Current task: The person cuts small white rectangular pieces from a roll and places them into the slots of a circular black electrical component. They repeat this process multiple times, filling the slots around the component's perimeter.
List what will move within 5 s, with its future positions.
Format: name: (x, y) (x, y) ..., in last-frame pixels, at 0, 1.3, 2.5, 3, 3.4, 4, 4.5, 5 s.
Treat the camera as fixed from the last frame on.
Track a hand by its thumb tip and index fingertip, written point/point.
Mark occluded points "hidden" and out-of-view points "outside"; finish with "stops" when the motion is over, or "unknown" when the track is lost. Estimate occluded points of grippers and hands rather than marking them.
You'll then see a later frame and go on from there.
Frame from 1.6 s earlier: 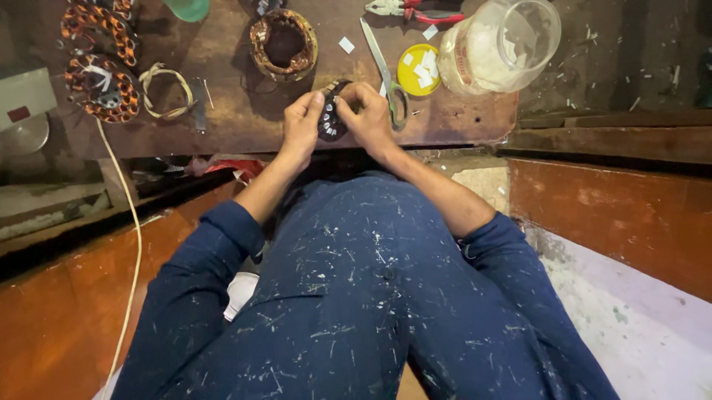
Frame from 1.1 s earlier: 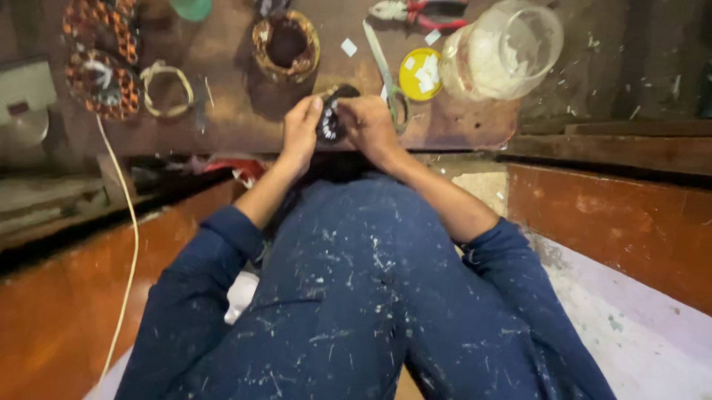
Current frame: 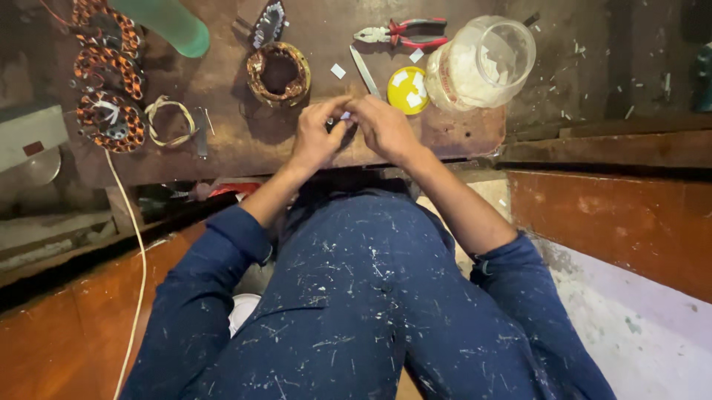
green-handled scissors: (368, 82) (363, 139) (370, 105) stops
small white paper piece: (345, 116) (338, 100) (341, 113) (344, 115) hidden hidden hidden hidden
left hand: (345, 122)/(344, 97) (335, 102)/(335, 95) (341, 118)/(337, 110) (326, 106)/(330, 101) (324, 111)/(332, 106) (325, 115)/(330, 108) (326, 114)/(321, 112) (330, 113)/(324, 103)
right hand: (365, 121)/(355, 102) (347, 172)/(355, 113) (352, 113)/(345, 109) (347, 121)/(350, 117) (339, 113)/(344, 112) (354, 112)/(360, 100) (405, 117)/(408, 93) (407, 112)/(410, 99)

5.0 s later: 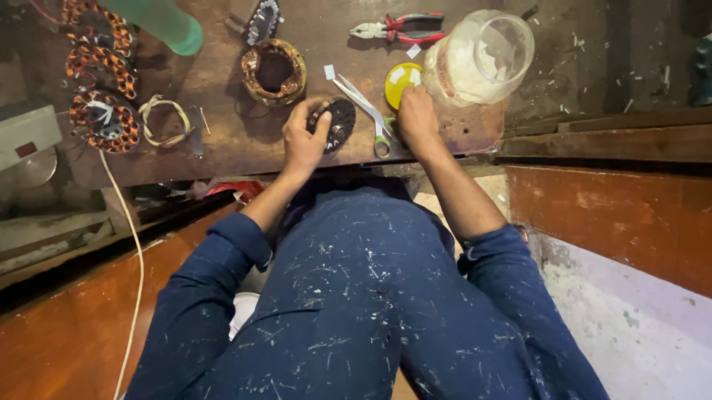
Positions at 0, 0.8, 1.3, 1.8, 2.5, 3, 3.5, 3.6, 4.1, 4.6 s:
green-handled scissors: (370, 111) (370, 111) (354, 113) (365, 117) (357, 134) (369, 101) (373, 91) stops
small white paper piece: hidden hidden (329, 91) (329, 93) (336, 95) (325, 98) (339, 104) (341, 103) (337, 113) hidden
left hand: (326, 113)/(321, 102) (337, 115)/(330, 93) (327, 94)/(327, 84) (327, 96)/(326, 84) (332, 98)/(332, 89) (332, 100)/(332, 89) (334, 101)/(337, 94) (333, 100)/(337, 93) (321, 108)/(326, 102) (315, 112)/(322, 102)
right hand: (404, 110)/(407, 97) (403, 105)/(404, 93) (369, 121)/(369, 103) (381, 143)/(380, 116) (343, 169)/(350, 110) (368, 141)/(371, 104) (340, 119)/(342, 106) (343, 115)/(345, 104) (339, 121)/(344, 117) (332, 116)/(336, 112)

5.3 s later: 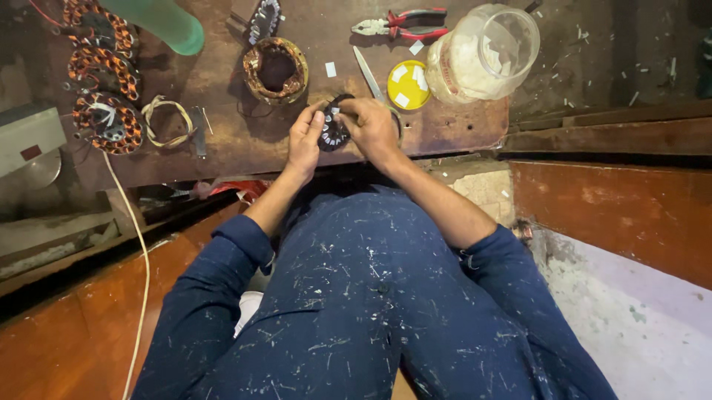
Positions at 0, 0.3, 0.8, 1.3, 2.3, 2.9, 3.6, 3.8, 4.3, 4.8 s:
green-handled scissors: (376, 92) (376, 92) (376, 92) (376, 92) (363, 130) (380, 104) (385, 92) stops
small white paper piece: hidden hidden hidden (357, 100) (343, 94) (332, 99) (357, 107) (352, 103) hidden hidden
left hand: (319, 112)/(327, 102) (327, 113)/(324, 102) (326, 113)/(316, 108) (348, 110)/(337, 92) (338, 97)/(338, 88) (341, 103)/(343, 84) (347, 114)/(351, 104) (327, 97)/(325, 88) (313, 108)/(320, 101) (318, 109)/(323, 104)
right hand: (335, 116)/(339, 103) (349, 104)/(352, 93) (396, 67)/(402, 67) (371, 99)/(367, 103) (348, 168)/(357, 109) (380, 135)/(378, 112) (362, 108)/(362, 111) (353, 106)/(357, 108) (332, 108)/(337, 106) (346, 107)/(352, 96)

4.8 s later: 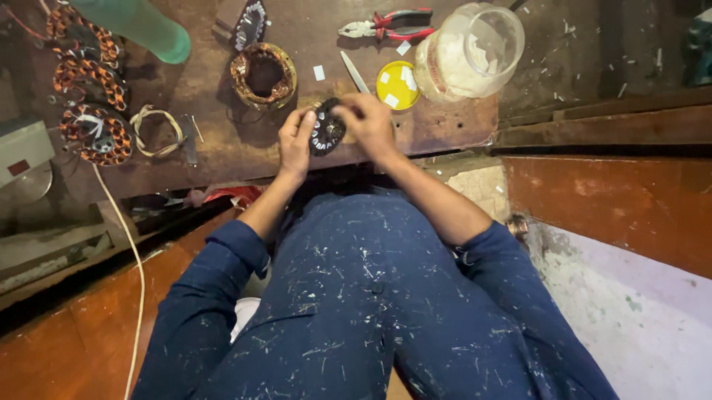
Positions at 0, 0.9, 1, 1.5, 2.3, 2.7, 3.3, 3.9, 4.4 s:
green-handled scissors: (362, 86) (362, 86) (362, 86) (362, 86) (362, 86) (362, 86) (374, 102) (360, 146) (361, 144)
small white paper piece: hidden hidden hidden hidden hidden (341, 122) (320, 95) (332, 103) (331, 108)
left hand: (312, 113)/(317, 107) (315, 129)/(304, 118) (312, 132)/(301, 124) (314, 135)/(304, 127) (317, 134)/(305, 126) (335, 116)/(334, 108) (321, 102)/(320, 88) (328, 107)/(329, 97) (329, 110)/(329, 102)
right hand: (340, 110)/(345, 99) (419, 89)/(415, 83) (411, 95)/(414, 84) (401, 99)/(407, 96) (393, 99)/(399, 98) (353, 127)/(352, 121) (381, 129)/(385, 109) (340, 180)/(348, 116) (348, 175)/(352, 120)

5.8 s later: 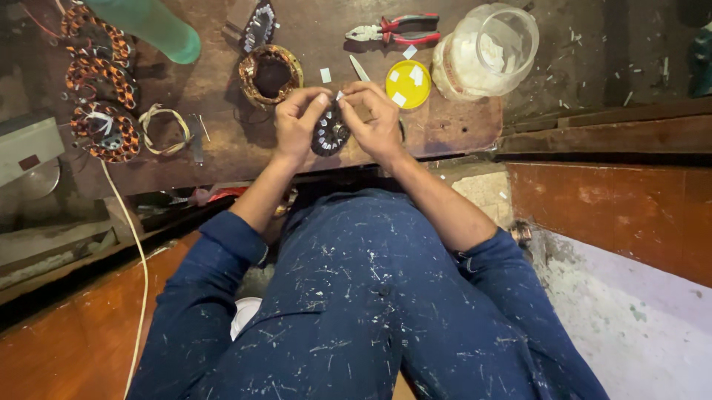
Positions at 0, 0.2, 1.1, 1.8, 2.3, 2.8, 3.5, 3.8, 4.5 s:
green-handled scissors: (363, 76) (363, 76) (363, 76) (363, 76) (363, 76) (380, 101) (358, 132) (361, 134) (367, 87)
small white paper piece: (416, 76) (416, 76) (416, 76) (376, 94) (351, 107) (329, 95) (338, 101) (338, 104) (337, 110)
left hand: (324, 100)/(327, 94) (327, 103)/(321, 98) (321, 118)/(325, 107) (324, 118)/(319, 112) (347, 118)/(335, 96) (329, 99)/(329, 87) (334, 105)/(335, 98) (334, 108)/(334, 99) (336, 118)/(334, 108)
right hand: (345, 106)/(348, 104) (342, 114)/(346, 113) (337, 117)/(341, 106) (412, 85)/(411, 78) (368, 101)/(366, 103) (382, 137)/(393, 109) (345, 171)/(352, 112) (356, 158)/(363, 112) (347, 110)/(341, 107)

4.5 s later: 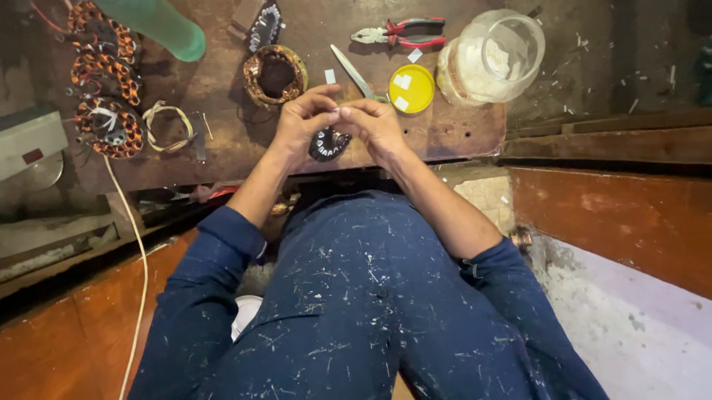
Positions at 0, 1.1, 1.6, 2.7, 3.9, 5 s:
black circular slotted stator: (328, 139) (333, 131) (338, 127) (334, 142) stops
green-handled scissors: (364, 88) (364, 88) (364, 88) (352, 129) (353, 130) (381, 96)
small white paper piece: (400, 82) (400, 82) (400, 82) (331, 96) (332, 106) hidden
left hand: (336, 118)/(335, 109) (319, 119)/(326, 112) (333, 118)/(322, 108) (328, 99)/(329, 89) (332, 106)/(331, 99) (334, 131)/(329, 114)
right hand: (348, 111)/(342, 108) (337, 122)/(339, 113) (401, 79)/(406, 74) (342, 169)/(351, 113) (353, 162)/(357, 113) (346, 125)/(346, 124)

